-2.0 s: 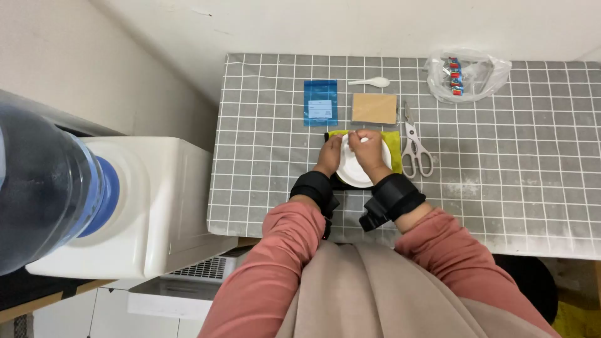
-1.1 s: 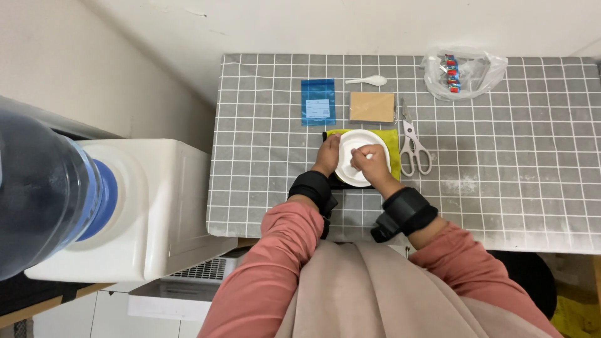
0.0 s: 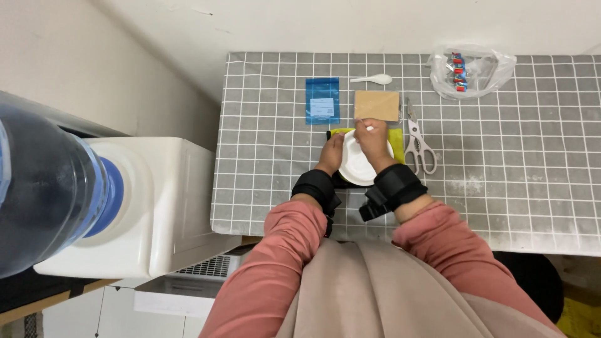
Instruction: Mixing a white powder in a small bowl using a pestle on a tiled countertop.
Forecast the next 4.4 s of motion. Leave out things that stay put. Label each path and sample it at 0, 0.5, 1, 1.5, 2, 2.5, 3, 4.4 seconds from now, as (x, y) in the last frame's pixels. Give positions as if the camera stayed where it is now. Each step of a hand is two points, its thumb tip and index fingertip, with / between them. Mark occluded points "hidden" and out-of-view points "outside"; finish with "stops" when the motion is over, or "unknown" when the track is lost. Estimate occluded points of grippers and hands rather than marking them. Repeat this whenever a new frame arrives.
white pestle: (368, 134) (382, 144) (380, 155) (362, 146) (373, 139) (384, 150) (367, 154) (371, 155)
right hand: (357, 119)/(355, 134) (374, 129)/(374, 145) (371, 143)/(375, 162) (351, 133)/(351, 149) (364, 125)/(364, 138) (377, 137)/(378, 153) (378, 145)/(375, 147) (321, 217)/(335, 200)

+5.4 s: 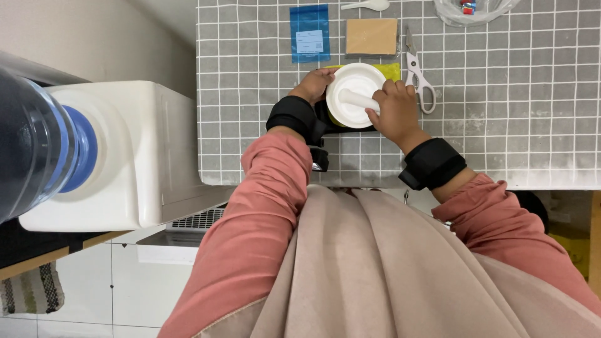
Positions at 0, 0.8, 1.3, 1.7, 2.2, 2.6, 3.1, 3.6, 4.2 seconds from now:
white pestle: (362, 100) (357, 100) (361, 99) (360, 100) (357, 91) (357, 82) (350, 99) (345, 89) (352, 101)
right hand: (367, 112)/(374, 100) (345, 126)/(358, 108) (365, 104)/(375, 84) (366, 112)/(373, 96) (353, 97)/(361, 82) (354, 79)/(353, 70) (346, 78)/(352, 99) (345, 73)/(347, 91) (349, 85)/(352, 103)

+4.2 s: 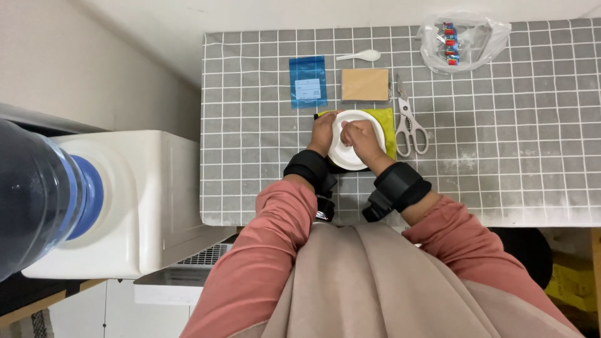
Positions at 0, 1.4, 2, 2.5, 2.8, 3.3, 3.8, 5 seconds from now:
white pestle: (351, 136) (369, 126) (373, 128) (365, 140) (355, 120) (365, 128) (364, 139) (352, 133)
right hand: (348, 124)/(352, 141) (361, 108)/(362, 127) (368, 112)/(369, 132) (357, 129)/(364, 149) (345, 105)/(345, 122) (356, 115)/(357, 132) (353, 134)/(355, 146) (362, 113)/(363, 132)

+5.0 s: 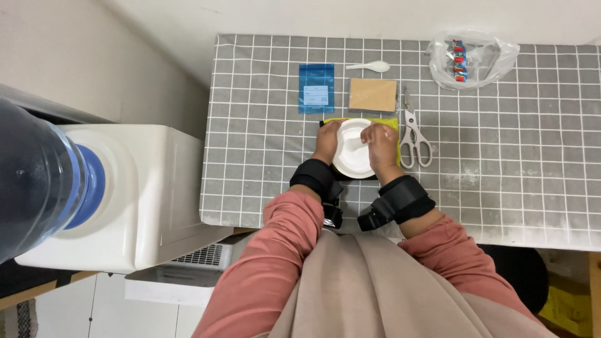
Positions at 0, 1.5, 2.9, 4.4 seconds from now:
right hand: (371, 123)/(370, 141) (360, 126)/(362, 144) (345, 121)/(343, 134) (343, 127)/(344, 141)

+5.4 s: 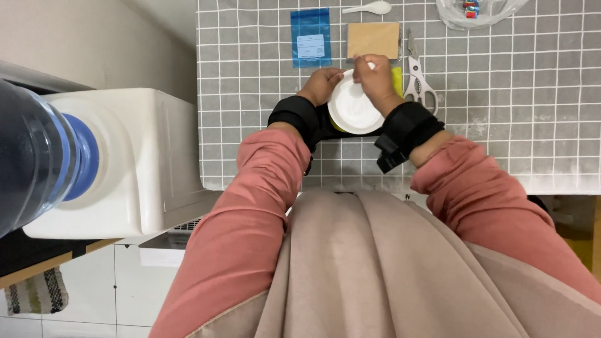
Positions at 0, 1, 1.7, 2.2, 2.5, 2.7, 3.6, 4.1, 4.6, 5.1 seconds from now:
white pestle: (364, 78) (368, 99) (378, 94) (371, 104) (362, 99) (358, 97) (370, 92) (366, 85) (371, 85) (378, 96)
right hand: (354, 57)/(354, 77) (355, 90)/(362, 108) (372, 75)/(372, 93) (374, 109)/(375, 104) (359, 108)/(364, 97) (352, 98)/(357, 91) (378, 60)/(381, 87) (372, 49)/(372, 75) (363, 56)/(363, 78) (371, 72)/(372, 94)

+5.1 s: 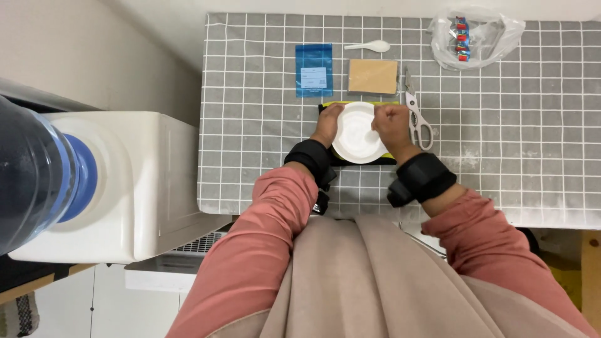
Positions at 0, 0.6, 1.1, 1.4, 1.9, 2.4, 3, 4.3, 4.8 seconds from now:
white pestle: (377, 130) (378, 128) (375, 139) (367, 122) (364, 117) (374, 120) (375, 123) (370, 118) (357, 123)
right hand: (372, 107)/(372, 128) (377, 101)/(375, 123) (376, 115)/(378, 135) (362, 96)/(359, 118) (358, 86)/(357, 107) (371, 90)/(371, 112) (374, 93)/(375, 116) (364, 89)/(363, 107) (345, 110)/(346, 127)

